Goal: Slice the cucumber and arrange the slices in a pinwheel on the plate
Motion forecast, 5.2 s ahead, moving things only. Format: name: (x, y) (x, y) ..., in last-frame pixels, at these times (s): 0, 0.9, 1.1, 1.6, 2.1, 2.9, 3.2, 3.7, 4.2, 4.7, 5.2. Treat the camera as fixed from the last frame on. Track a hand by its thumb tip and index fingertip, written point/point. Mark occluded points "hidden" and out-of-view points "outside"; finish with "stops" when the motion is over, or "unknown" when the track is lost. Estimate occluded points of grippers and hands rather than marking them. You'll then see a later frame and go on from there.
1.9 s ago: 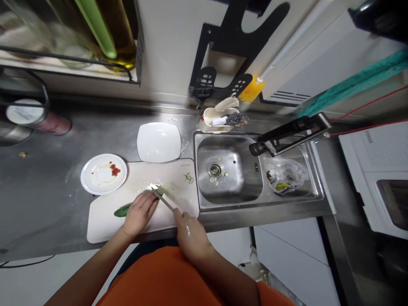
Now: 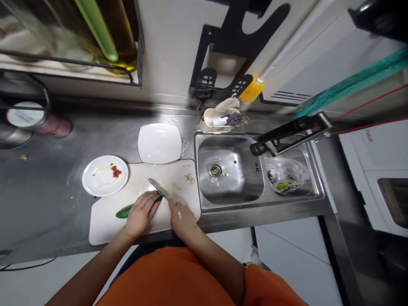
kitchen knife: (164, 193) (168, 202) (168, 201) (166, 199) (163, 194) (168, 202) (169, 203) (168, 202) (163, 194) (169, 190) (166, 201)
right hand: (176, 209)/(171, 202) (185, 223)/(178, 217) (186, 223)/(178, 216) (183, 218)/(176, 215) (175, 209)/(170, 204) (184, 224)/(176, 218) (184, 223)/(176, 219) (183, 222)/(176, 217) (174, 210)/(169, 207) (180, 209)/(174, 201) (182, 221)/(175, 217)

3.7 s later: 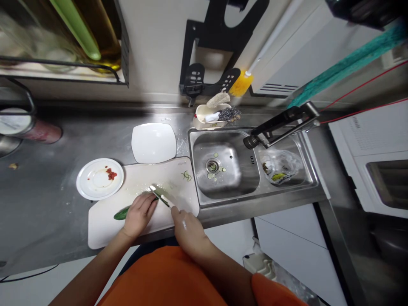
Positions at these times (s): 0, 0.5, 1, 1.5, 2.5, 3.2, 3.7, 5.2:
kitchen knife: (166, 200) (160, 193) (167, 189) (164, 199) (161, 203) (158, 199) (157, 195) (159, 200)
right hand: (182, 218)/(175, 215) (173, 208)/(168, 205) (179, 206)/(172, 199) (181, 218)/(174, 214) (176, 222)/(170, 219) (172, 216)/(167, 213) (169, 211)/(164, 206) (173, 220)/(168, 216)

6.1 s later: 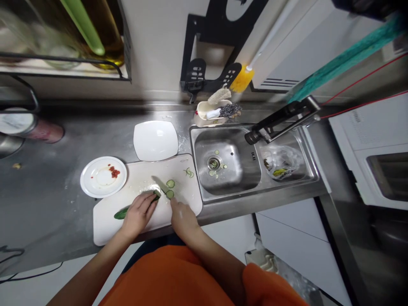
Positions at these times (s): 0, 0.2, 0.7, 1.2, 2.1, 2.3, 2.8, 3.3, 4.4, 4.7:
kitchen knife: (166, 190) (164, 194) (164, 200) (164, 199) (160, 192) (163, 193) (163, 199) (163, 199) (160, 193) (161, 193)
right hand: (178, 209)/(172, 201) (178, 213)/(173, 208) (179, 219)/(174, 215) (177, 217)/(173, 214) (172, 208)/(167, 204) (177, 209)/(172, 202) (177, 217)/(172, 213) (178, 217)/(172, 215) (170, 208)/(166, 206) (174, 209)/(169, 204)

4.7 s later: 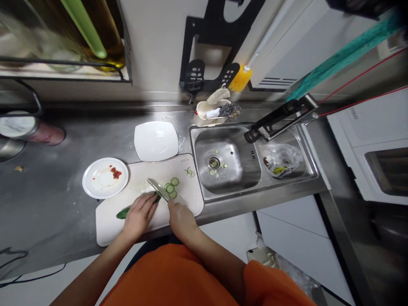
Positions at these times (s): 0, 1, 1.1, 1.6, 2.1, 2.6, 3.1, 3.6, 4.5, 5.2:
kitchen knife: (163, 193) (164, 199) (164, 199) (163, 196) (161, 192) (163, 191) (175, 192) (180, 193) (182, 209) (173, 201)
long green cucumber: (137, 207) (136, 209) (136, 209) (137, 208) (137, 208) (105, 224) (90, 223) (88, 218) stops
left hand: (155, 204)/(158, 195) (155, 203)/(156, 196) (155, 203)/(156, 196) (155, 204)/(157, 196) (155, 204)/(157, 195) (127, 213)/(127, 204) (109, 214)/(107, 203) (177, 199)/(180, 193) (158, 191)/(159, 187) (148, 192)/(151, 192)
right hand: (175, 208)/(171, 203) (180, 216)/(174, 215) (179, 217)/(174, 215) (176, 213)/(171, 212) (172, 207)/(168, 205) (177, 207)/(172, 205) (185, 203)/(180, 195) (187, 202)/(181, 194) (199, 223)/(191, 217) (183, 213)/(178, 207)

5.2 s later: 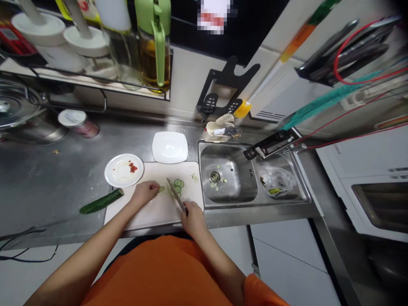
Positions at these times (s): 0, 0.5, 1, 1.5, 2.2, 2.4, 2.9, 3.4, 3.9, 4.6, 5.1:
kitchen knife: (178, 199) (173, 193) (168, 200) (168, 200) (174, 208) (175, 208) (176, 209) (177, 209) (177, 208) (174, 204) (170, 201)
thin cucumber slice: (161, 189) (160, 187) (160, 187) (160, 186) (150, 182) (148, 182) stops
thin cucumber slice: hidden hidden hidden hidden hidden hidden hidden (174, 186) (160, 188) stops
left hand: (157, 189)/(159, 190) (156, 186)/(156, 188) (154, 185)/(156, 188) (155, 185)/(156, 188) (148, 183)/(148, 186) (144, 182)/(144, 184) (169, 186)/(172, 182) (173, 190)/(176, 188) (161, 184)/(165, 184) (160, 189)/(160, 185) (159, 189)/(160, 185)
right hand: (186, 211)/(182, 205) (183, 206)/(178, 202) (181, 215)/(175, 212) (180, 215)/(174, 211) (190, 226)/(182, 221) (190, 225)/(182, 221) (190, 222)/(184, 220) (191, 221)/(185, 220) (192, 221)/(185, 219) (188, 219)/(181, 215) (182, 215)/(177, 211)

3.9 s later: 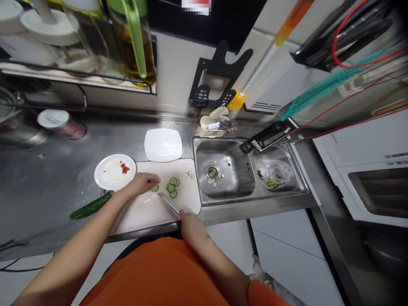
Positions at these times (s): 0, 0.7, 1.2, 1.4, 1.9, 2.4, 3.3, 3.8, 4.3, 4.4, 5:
kitchen knife: (172, 207) (169, 204) (165, 200) (164, 200) (166, 202) (170, 205) (172, 207) (172, 208) (172, 207) (172, 207) (170, 204)
thin cucumber slice: (154, 188) (155, 186) (155, 185) (155, 185) (155, 186) (143, 183) (139, 182) stops
thin cucumber slice: hidden hidden hidden hidden hidden hidden hidden (171, 188) (163, 186) (160, 187) (155, 186)
left hand: (155, 183)/(159, 183) (154, 189)/(155, 184) (154, 188)/(154, 184) (153, 188)/(155, 184) (154, 188)/(154, 185) (141, 184)/(141, 184) (168, 186)/(174, 185) (170, 188)/(172, 189) (161, 186)/(158, 188) (159, 187)/(156, 188) (153, 188)/(154, 182)
right hand: (188, 220)/(181, 218) (184, 218)/(177, 214) (178, 214)/(172, 211) (177, 213)/(172, 210) (180, 217)/(173, 214) (187, 222)/(179, 219) (187, 220)/(180, 219) (187, 221)/(180, 219) (187, 218)/(181, 218) (187, 219)/(181, 218) (184, 220)/(178, 214)

